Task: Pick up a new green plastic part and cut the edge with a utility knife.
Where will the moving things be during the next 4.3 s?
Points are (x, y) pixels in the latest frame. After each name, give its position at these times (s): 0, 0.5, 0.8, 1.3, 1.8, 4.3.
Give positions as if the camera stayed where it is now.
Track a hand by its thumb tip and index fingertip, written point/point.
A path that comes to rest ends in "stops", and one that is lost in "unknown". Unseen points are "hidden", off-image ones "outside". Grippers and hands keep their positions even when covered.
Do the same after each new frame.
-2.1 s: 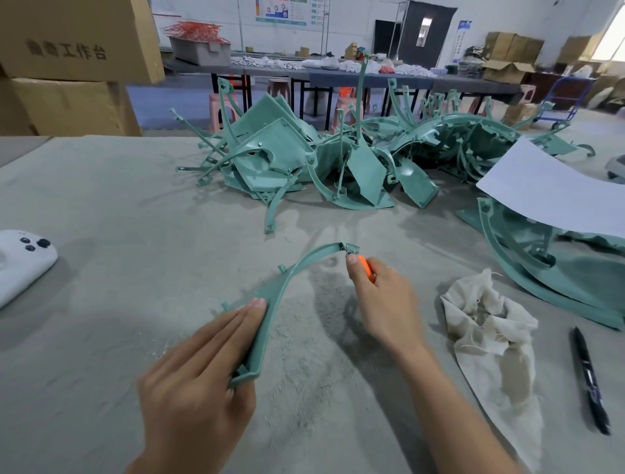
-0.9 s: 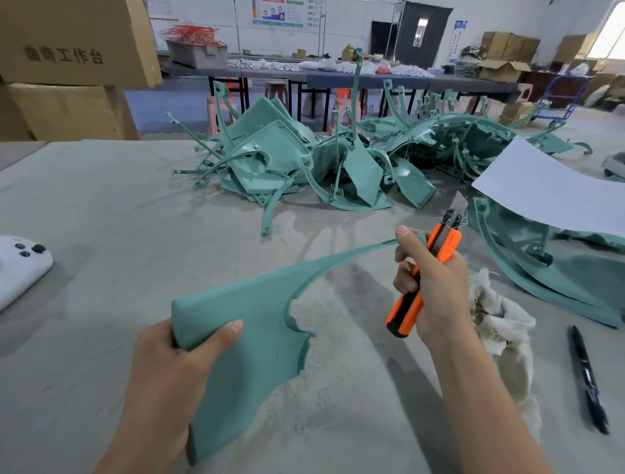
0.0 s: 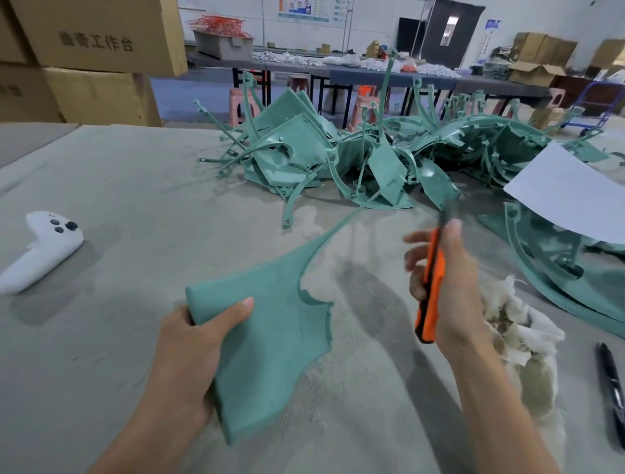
green plastic part with curved arm: (271, 327) (271, 338) (274, 340) (280, 346) (269, 341) (328, 310)
orange utility knife: (432, 279) (349, 289) (364, 279) (416, 259) (418, 258) (381, 301)
left hand: (258, 308)/(254, 303) (257, 312)/(265, 306) (260, 317)/(263, 310) (269, 326)/(270, 315) (253, 314)/(253, 310) (276, 320)/(307, 296)
right hand: (448, 220)/(402, 241) (330, 288)/(335, 291) (338, 274)/(346, 264) (391, 243)/(411, 234) (391, 242)/(411, 229) (371, 245)/(339, 263)

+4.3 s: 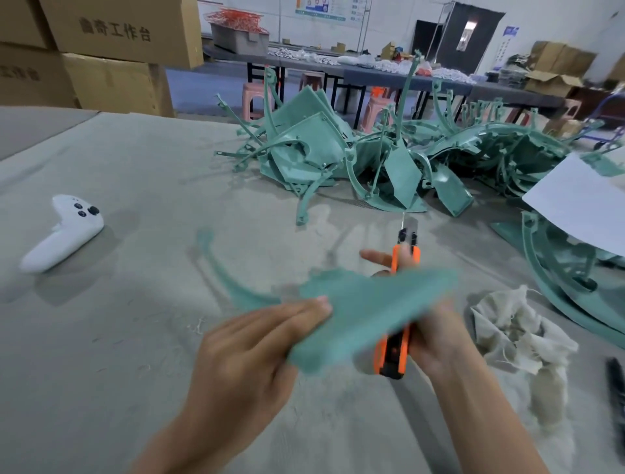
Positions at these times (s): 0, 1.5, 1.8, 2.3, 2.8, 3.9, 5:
green plastic part with curved arm: (352, 308) (262, 268) (263, 267) (264, 269) (272, 270) (267, 277) (289, 293)
orange utility knife: (398, 303) (298, 306) (305, 292) (297, 297) (308, 280) (313, 274) (347, 257)
left hand: (300, 314)/(331, 293) (249, 288)/(252, 271) (250, 278)/(252, 266) (250, 280)/(255, 266) (253, 282)/(254, 274) (257, 284)/(262, 282) (274, 298)/(277, 294)
right hand: (392, 247)/(357, 263) (277, 302)/(276, 300) (289, 291)/(280, 292) (289, 300)/(270, 304) (303, 277)/(290, 291) (303, 269)/(294, 289) (337, 250)/(330, 277)

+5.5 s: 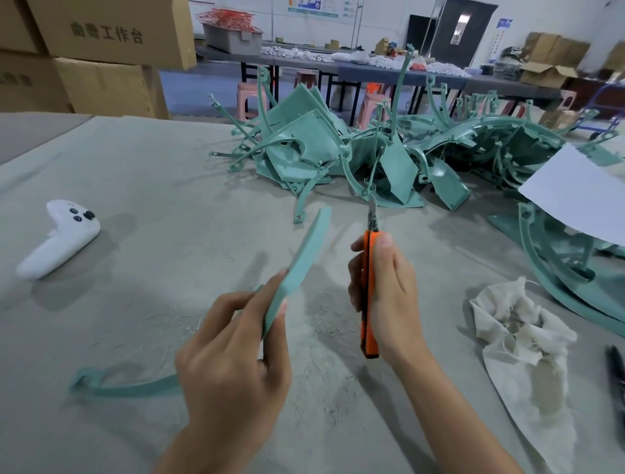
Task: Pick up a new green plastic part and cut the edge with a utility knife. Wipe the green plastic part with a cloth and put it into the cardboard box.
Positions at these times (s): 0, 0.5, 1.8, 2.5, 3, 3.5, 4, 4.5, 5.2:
green plastic part with curved arm: (287, 286) (271, 282) (284, 289) (269, 282) (282, 289) (273, 275) (254, 248) (220, 221) (170, 197)
orange utility knife: (370, 283) (323, 300) (343, 291) (311, 323) (351, 290) (331, 283) (415, 305) (417, 321) (417, 321)
off-white cloth: (523, 352) (523, 352) (523, 352) (523, 352) (523, 352) (523, 352) (523, 352) (512, 319) (134, 113)
left hand: (265, 291)/(267, 290) (255, 287)/(259, 289) (265, 291)/(267, 290) (256, 286)/(259, 289) (266, 291)/(271, 294) (252, 281)/(254, 279) (229, 275)/(231, 252) (202, 233)/(212, 237) (207, 183)/(170, 197)
right hand: (380, 233)/(347, 256) (338, 266)/(302, 298) (363, 238)/(326, 269) (329, 276)/(298, 322) (365, 239)/(331, 275) (348, 245)/(315, 283) (410, 315)/(412, 320) (521, 352)/(534, 334) (184, 119)/(161, 64)

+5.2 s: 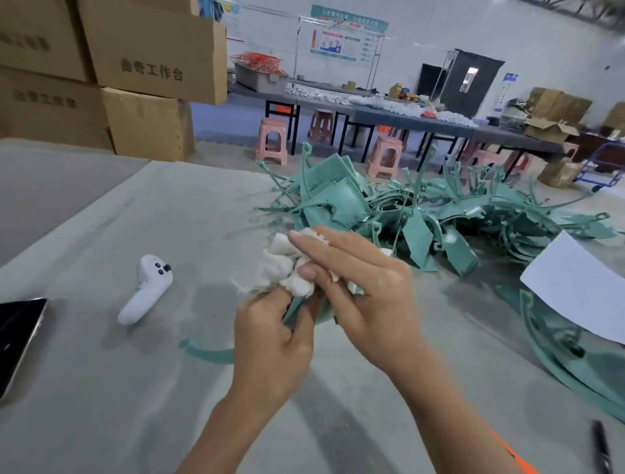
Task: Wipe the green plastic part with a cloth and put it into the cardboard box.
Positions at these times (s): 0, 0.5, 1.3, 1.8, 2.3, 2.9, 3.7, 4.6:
green plastic part with curved arm: (296, 309) (329, 289) (312, 281) (305, 276) (302, 280) (299, 301) (331, 292) (287, 290)
off-white cloth: (288, 264) (396, 215) (369, 245) (402, 271) (352, 287) (333, 302) (367, 352) (366, 304)
left hand: (311, 293)/(306, 318) (304, 282)/(296, 310) (296, 279)/(287, 306) (285, 281)/(283, 302) (297, 281)/(291, 309) (297, 299)/(305, 295) (294, 310)/(320, 286) (300, 328)/(299, 309)
right hand: (309, 261)/(302, 231) (464, 191)/(470, 176) (370, 223)/(366, 201) (416, 222)/(409, 217) (368, 255)/(349, 239) (341, 257)/(347, 241) (368, 238)/(313, 280) (378, 282)/(383, 252)

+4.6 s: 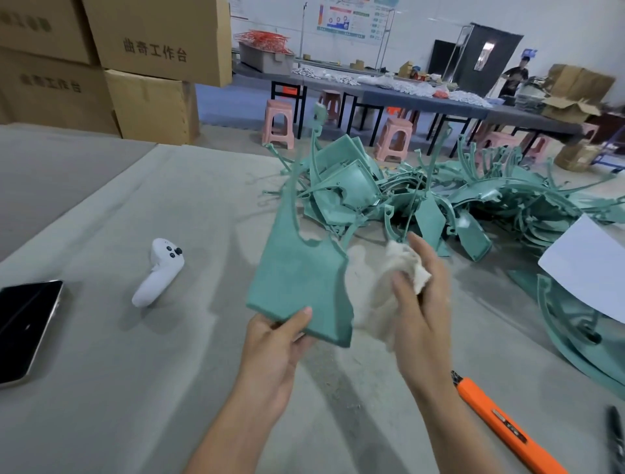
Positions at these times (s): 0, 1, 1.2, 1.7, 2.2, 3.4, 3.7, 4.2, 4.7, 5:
green plastic part with curved arm: (301, 274) (288, 331) (313, 342) (299, 317) (296, 354) (310, 315) (308, 321) (303, 305) (307, 294) (273, 330)
off-white cloth: (383, 288) (289, 297) (308, 295) (396, 214) (278, 298) (339, 285) (332, 287) (373, 252) (384, 248) (297, 307)
left hand: (314, 312)/(313, 292) (299, 330)/(279, 357) (318, 320)/(278, 361) (293, 311)/(270, 344) (285, 313)/(279, 338) (304, 310)/(281, 351) (299, 318)/(279, 357) (290, 315)/(273, 354) (281, 314)/(277, 328) (276, 317)/(268, 340)
right hand: (395, 266)/(401, 235) (294, 272)/(285, 290) (317, 250)/(313, 286) (412, 156)/(404, 209) (298, 286)/(274, 274) (350, 283)/(329, 249) (355, 290)/(326, 263) (384, 262)/(365, 242) (394, 261)/(376, 231) (317, 313)/(280, 274)

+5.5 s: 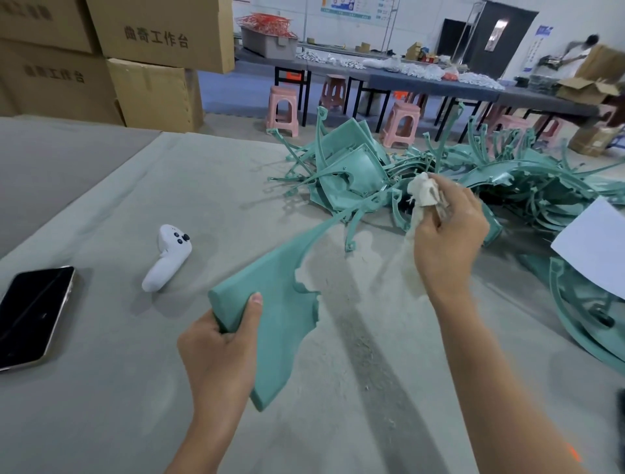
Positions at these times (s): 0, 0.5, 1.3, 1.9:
green plastic part with curved arm: (275, 308) (298, 308) (267, 306) (239, 267)
off-white cloth: (422, 210) (362, 279) (335, 285) (329, 336)
left hand: (255, 292)/(250, 332) (272, 289)/(274, 299) (238, 281)/(240, 290) (206, 257)/(200, 254)
right hand: (431, 212)/(432, 179) (351, 252)/(344, 240) (362, 282)/(337, 287) (353, 325)/(324, 324)

